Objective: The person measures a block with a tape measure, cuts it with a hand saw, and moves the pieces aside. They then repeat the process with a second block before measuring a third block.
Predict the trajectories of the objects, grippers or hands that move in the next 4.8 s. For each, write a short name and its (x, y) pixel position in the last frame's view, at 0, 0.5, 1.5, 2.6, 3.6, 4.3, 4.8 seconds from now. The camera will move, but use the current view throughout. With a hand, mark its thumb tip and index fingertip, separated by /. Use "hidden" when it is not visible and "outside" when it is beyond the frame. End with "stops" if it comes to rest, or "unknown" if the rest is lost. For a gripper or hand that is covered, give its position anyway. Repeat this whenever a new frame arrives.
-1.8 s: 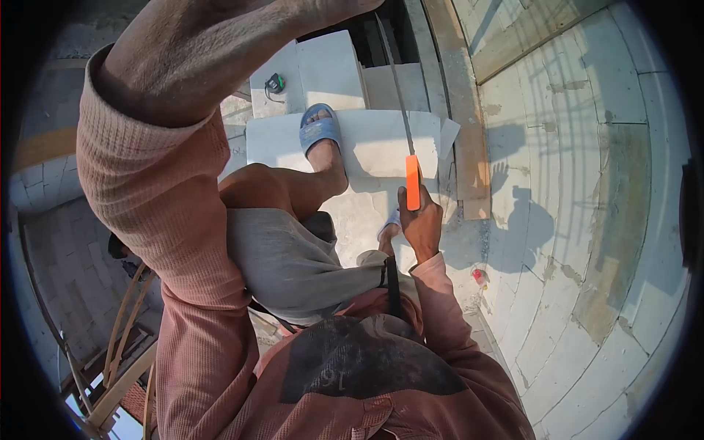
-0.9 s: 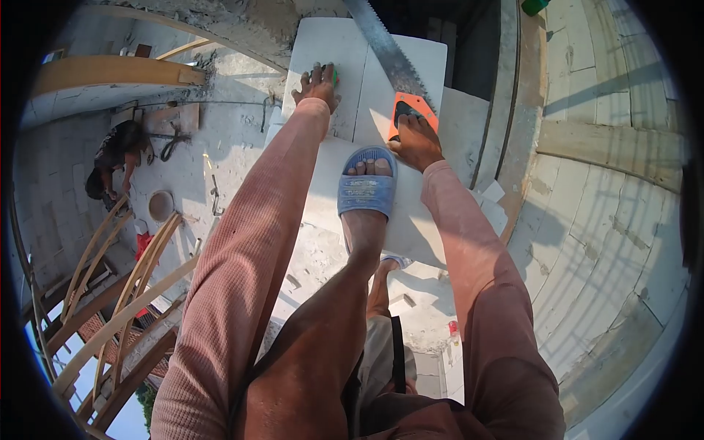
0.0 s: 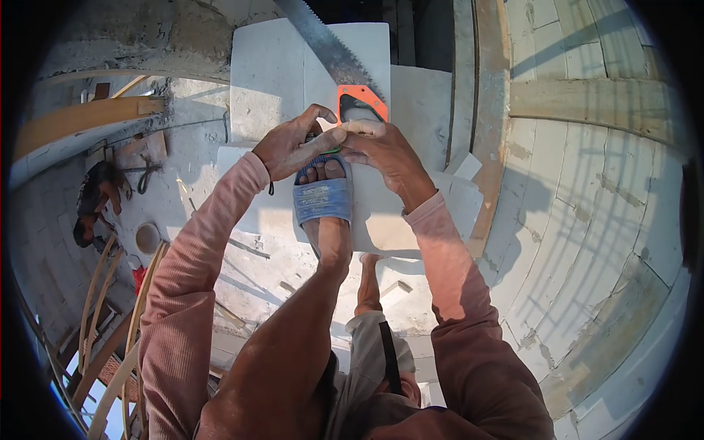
hand saw with orange handle: (343, 64) (343, 64) (343, 64) (343, 64) (343, 64) (343, 64) (356, 74)
green and black tape measure: (324, 145) (209, 124) (209, 145) (213, 142) (202, 143) (188, 143) (209, 129)
left hand: (344, 136)/(328, 122) (214, 126)/(214, 122) (214, 151)/(215, 148) (215, 152)/(217, 148) (208, 150)/(209, 148) (201, 137)/(209, 137) (223, 100)/(220, 109)
right hand: (341, 133)/(338, 131) (463, 158)/(459, 154) (455, 204)/(455, 195) (448, 202)/(450, 191) (447, 205)/(450, 194) (469, 136)/(473, 122) (351, 129)/(347, 118)

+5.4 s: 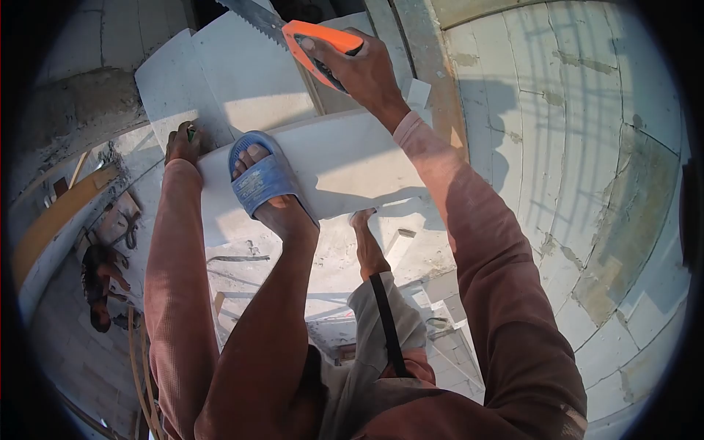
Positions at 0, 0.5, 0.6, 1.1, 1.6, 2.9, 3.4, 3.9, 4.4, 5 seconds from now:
hand saw with orange handle: (275, 26) (411, 159) (412, 164) (404, 173) (413, 203) (414, 204) (413, 199) (407, 191) (406, 203) (403, 218)
left hand: (198, 129)/(186, 118) (225, 139)/(206, 125) (226, 145)/(211, 130) (230, 143)/(214, 129) (228, 140)/(213, 131) (231, 143)/(216, 134) (228, 151)/(213, 136) (220, 197)/(196, 181) unknown
right hand: (310, 47)/(324, 46) (414, 223)/(416, 224) (414, 226)/(417, 229) (405, 234)/(406, 235) (409, 259)/(411, 266) (410, 259)/(412, 257) (411, 256)/(413, 259) (405, 248)/(407, 253) (405, 260)/(404, 263) (399, 274)/(401, 279)

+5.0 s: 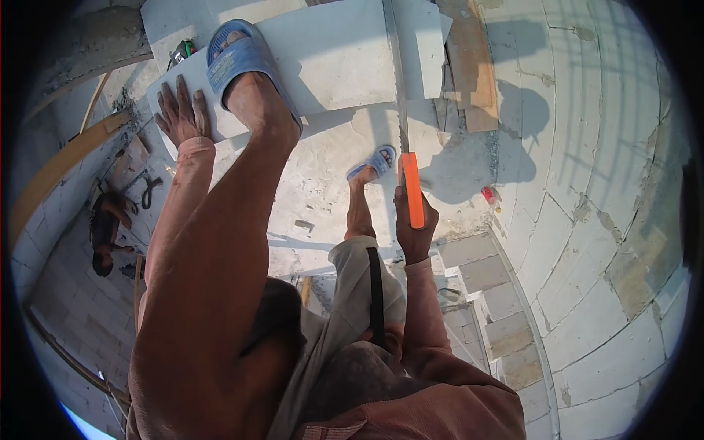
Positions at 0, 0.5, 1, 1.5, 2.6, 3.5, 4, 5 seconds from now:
hand saw with orange handle: (401, 108) (401, 118) (403, 104) (402, 98) (402, 82) (409, 169) (409, 173) (405, 147)
right hand: (398, 193)/(401, 201) (397, 206)/(400, 216) (404, 193)/(406, 202) (406, 189)/(408, 198) (410, 177)/(410, 186) (403, 258)/(407, 261) (401, 258)/(404, 260) (396, 249)/(399, 245)

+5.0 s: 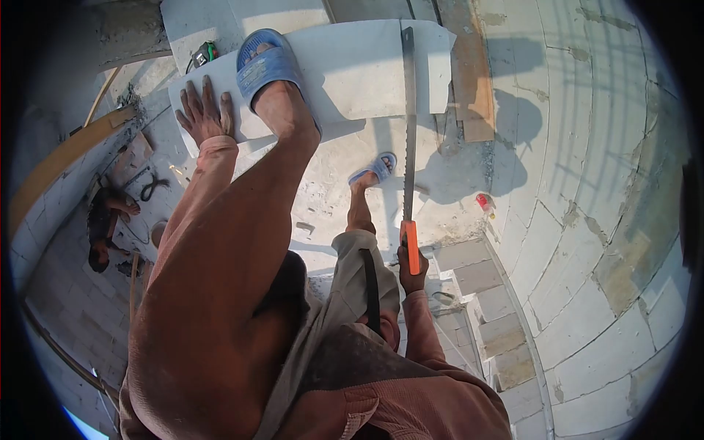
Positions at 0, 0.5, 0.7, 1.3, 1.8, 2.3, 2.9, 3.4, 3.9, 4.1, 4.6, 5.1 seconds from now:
hand saw with orange handle: (410, 156) (412, 149) (415, 138) (411, 126) (412, 135) (413, 141) (410, 122) (411, 129) (426, 201) (492, 182) (491, 54) (463, 19)
right hand: (400, 248)/(403, 244) (403, 239)/(406, 237) (409, 230)/(411, 228) (407, 212)/(409, 215) (408, 225)/(409, 227) (406, 231)/(409, 229) (407, 202)/(410, 205) (406, 213)/(409, 216) (415, 297)/(417, 297) (440, 277)/(435, 281) (477, 115)/(475, 118) (456, 48)/(454, 57)

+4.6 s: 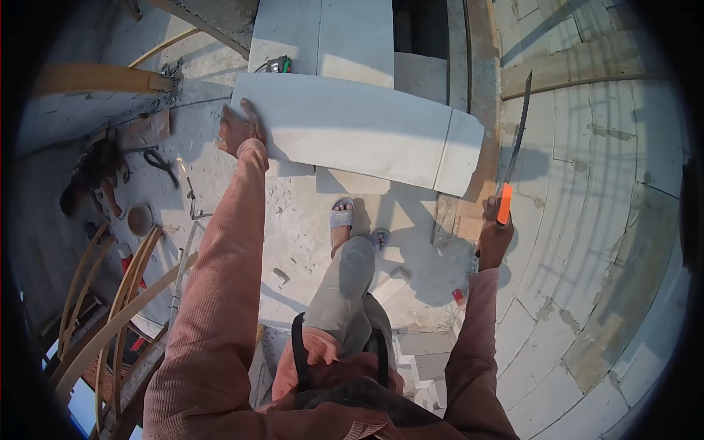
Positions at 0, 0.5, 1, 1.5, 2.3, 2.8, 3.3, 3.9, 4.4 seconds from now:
hand saw with orange handle: (515, 154) (499, 122) (485, 115) (525, 63) (509, 127) (516, 153) (505, 207) (477, 223) (460, 288)
long white block with a chipped end: (357, 130) (356, 137) (359, 142) (356, 110) (355, 147) (354, 147) (361, 140) stops
left hand: (244, 102)/(224, 108) (239, 94)/(231, 117) (240, 78)/(241, 107) (183, 124)/(195, 132) (224, 122)/(207, 128) (398, 183)/(407, 120) (422, 128)/(388, 112) stops
right hand: (492, 202)/(488, 205) (488, 144)/(482, 152) (475, 123)/(476, 146) (498, 80)/(492, 95) (497, 146)/(487, 159) (496, 166)/(486, 177) (491, 287)/(492, 288) (459, 293)/(458, 290) (441, 362)/(443, 361)

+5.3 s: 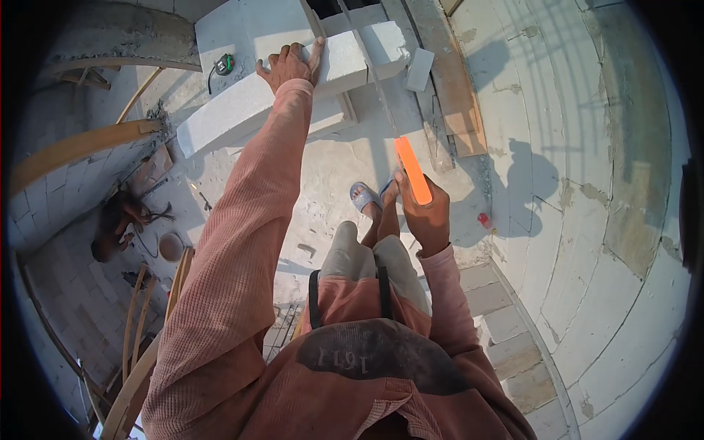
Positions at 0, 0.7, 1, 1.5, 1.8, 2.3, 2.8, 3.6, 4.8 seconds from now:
hand saw with orange handle: (384, 104) (409, 166) (381, 101) (379, 95) (402, 158) (401, 151) (405, 160) (382, 104) (401, 160)
right hand: (401, 180)/(405, 188) (424, 254)/(427, 256) (397, 172)/(400, 175) (396, 162)/(400, 166) (418, 248)/(421, 248) (418, 238)/(422, 241) (422, 252)/(425, 252) (395, 171)/(400, 175) (416, 250)/(418, 252)

